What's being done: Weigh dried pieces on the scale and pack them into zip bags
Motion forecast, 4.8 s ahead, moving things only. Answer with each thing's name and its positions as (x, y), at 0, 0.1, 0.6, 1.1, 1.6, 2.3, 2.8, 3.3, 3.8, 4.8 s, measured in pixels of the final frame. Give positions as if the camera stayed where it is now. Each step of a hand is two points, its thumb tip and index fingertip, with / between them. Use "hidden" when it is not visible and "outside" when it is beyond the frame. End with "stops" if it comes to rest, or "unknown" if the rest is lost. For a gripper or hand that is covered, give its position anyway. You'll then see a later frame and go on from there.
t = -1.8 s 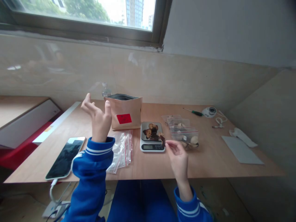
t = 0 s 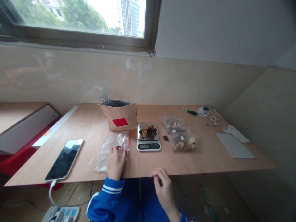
left hand: (125, 149)/(122, 148) (123, 149)/(122, 149) (123, 151)/(121, 148) (123, 151)/(121, 149) (122, 151)/(121, 150) (122, 151)/(121, 151) (122, 151)/(121, 151) (122, 151)/(121, 151) (122, 151)/(121, 150) (119, 156)/(117, 156)
right hand: (157, 175)/(151, 179) (156, 176)/(149, 182) (158, 151)/(154, 143) (155, 135)/(153, 130) (159, 135)/(154, 130) (162, 130)/(162, 130) (165, 135)/(161, 133) (166, 139)/(162, 137) (145, 125)/(142, 123) (123, 158)/(124, 150)

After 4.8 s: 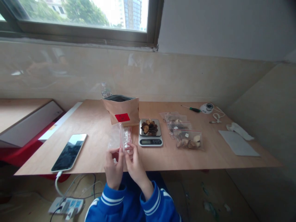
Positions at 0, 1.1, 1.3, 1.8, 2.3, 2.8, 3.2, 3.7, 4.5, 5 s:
clear zip bag with red seal: (120, 138) (115, 146) (115, 147) (129, 139) (140, 139) (145, 140) (141, 142) (141, 150) (133, 139) (139, 143)
left hand: (121, 150)/(119, 150) (122, 155)/(120, 152) (119, 152)/(118, 154) (134, 158)/(138, 148) (142, 152)/(143, 147) (145, 158)/(143, 146) (142, 157)/(142, 156) (129, 155)/(128, 157) (128, 143)/(128, 144) (136, 146)/(136, 147)
right hand: (125, 152)/(126, 145) (128, 157)/(123, 154) (127, 158)/(122, 154) (139, 150)/(136, 148) (147, 149)/(143, 149) (146, 150)/(144, 150) (146, 152)/(142, 153) (154, 147)/(153, 150) (159, 132)/(155, 127) (147, 126)/(146, 122)

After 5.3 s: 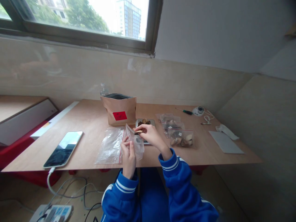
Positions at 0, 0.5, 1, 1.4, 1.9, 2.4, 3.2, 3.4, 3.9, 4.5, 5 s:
clear zip bag with red seal: (135, 142) (138, 141) (137, 141) (136, 141) (135, 144) (136, 143) (137, 145) (138, 144) (141, 140) (151, 144) (142, 146)
heap of dried brown slices: (142, 126) (143, 126) (144, 126) (147, 125) (138, 138) (136, 141) (137, 144) (139, 143) (142, 141) (152, 147) (142, 149)
right hand: (139, 133)/(134, 131) (143, 135)/(132, 128) (141, 130)/(142, 124) (148, 128)/(147, 123) (140, 143)/(129, 138) (140, 125)/(141, 117) (130, 130)/(132, 128) (131, 131)/(133, 122) (144, 144)/(150, 133) (165, 138)/(161, 138) (156, 139)/(153, 139)

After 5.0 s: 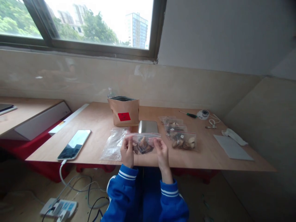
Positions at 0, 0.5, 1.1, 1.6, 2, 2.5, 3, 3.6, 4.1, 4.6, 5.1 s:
clear zip bag with red seal: (143, 144) (148, 147) (149, 150) (146, 148) (146, 150) (144, 151) stops
heap of dried brown slices: (142, 147) (148, 149) (148, 154) (144, 150) (143, 151) (141, 152) (139, 152) hidden hidden (139, 151) (141, 150)
left hand: (131, 138)/(134, 140) (134, 140)/(137, 140) (135, 142)/(135, 139) (133, 142)/(133, 140) (132, 142)/(132, 141) (135, 144)/(136, 141) (134, 144)/(135, 143) (133, 143)/(133, 143) (133, 144)/(134, 144) (135, 144)/(135, 142) (138, 144)/(139, 143)
right hand: (157, 139)/(154, 139) (162, 140)/(158, 140) (168, 142)/(163, 140) (162, 143)/(161, 142) (164, 145)/(162, 143) (138, 143)/(138, 142) (137, 142)/(137, 143) (138, 141)/(136, 143) (139, 141)/(137, 143) (140, 141)/(140, 143) (142, 141)/(144, 143)

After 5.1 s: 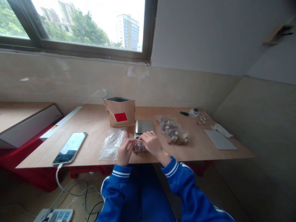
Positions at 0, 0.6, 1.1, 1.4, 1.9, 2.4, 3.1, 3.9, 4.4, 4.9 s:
kraft paper pouch with red label: (121, 112) (121, 112) (121, 112) (121, 112) (121, 112) (121, 112) (123, 112) (124, 125) (125, 124) (126, 123)
clear zip bag with red seal: (141, 147) (143, 147) (143, 147) (143, 147) (144, 145) (166, 144) (177, 135) stops
heap of dried brown slices: (139, 147) (142, 148) (142, 148) (142, 148) (143, 146) (165, 147) (170, 142) (176, 136) stops
left hand: (136, 142)/(137, 141) (136, 143)/(137, 143) (134, 141)/(137, 142) (134, 141)/(138, 141) (134, 138)/(136, 140) (142, 138)/(141, 141) (121, 103)/(120, 101) (115, 124)/(118, 123) (121, 130)/(125, 127) (119, 124)/(122, 121)
right hand: (140, 140)/(141, 142) (143, 141)/(145, 144) (146, 141)/(148, 143) (149, 142)/(149, 143) (156, 138)/(153, 140) (179, 135)/(173, 137) (171, 135)/(172, 130) (119, 137)/(120, 138) unknown

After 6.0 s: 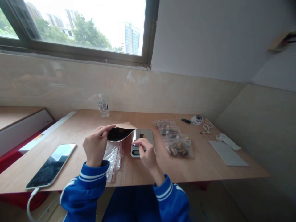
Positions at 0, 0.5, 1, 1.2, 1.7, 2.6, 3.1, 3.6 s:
left hand: (106, 129)/(113, 125) (106, 139)/(113, 134) (107, 141)/(115, 135) (108, 139)/(115, 134) (113, 135)/(120, 130) (109, 133)/(115, 128) (110, 131)/(115, 128) (109, 129)/(115, 126)

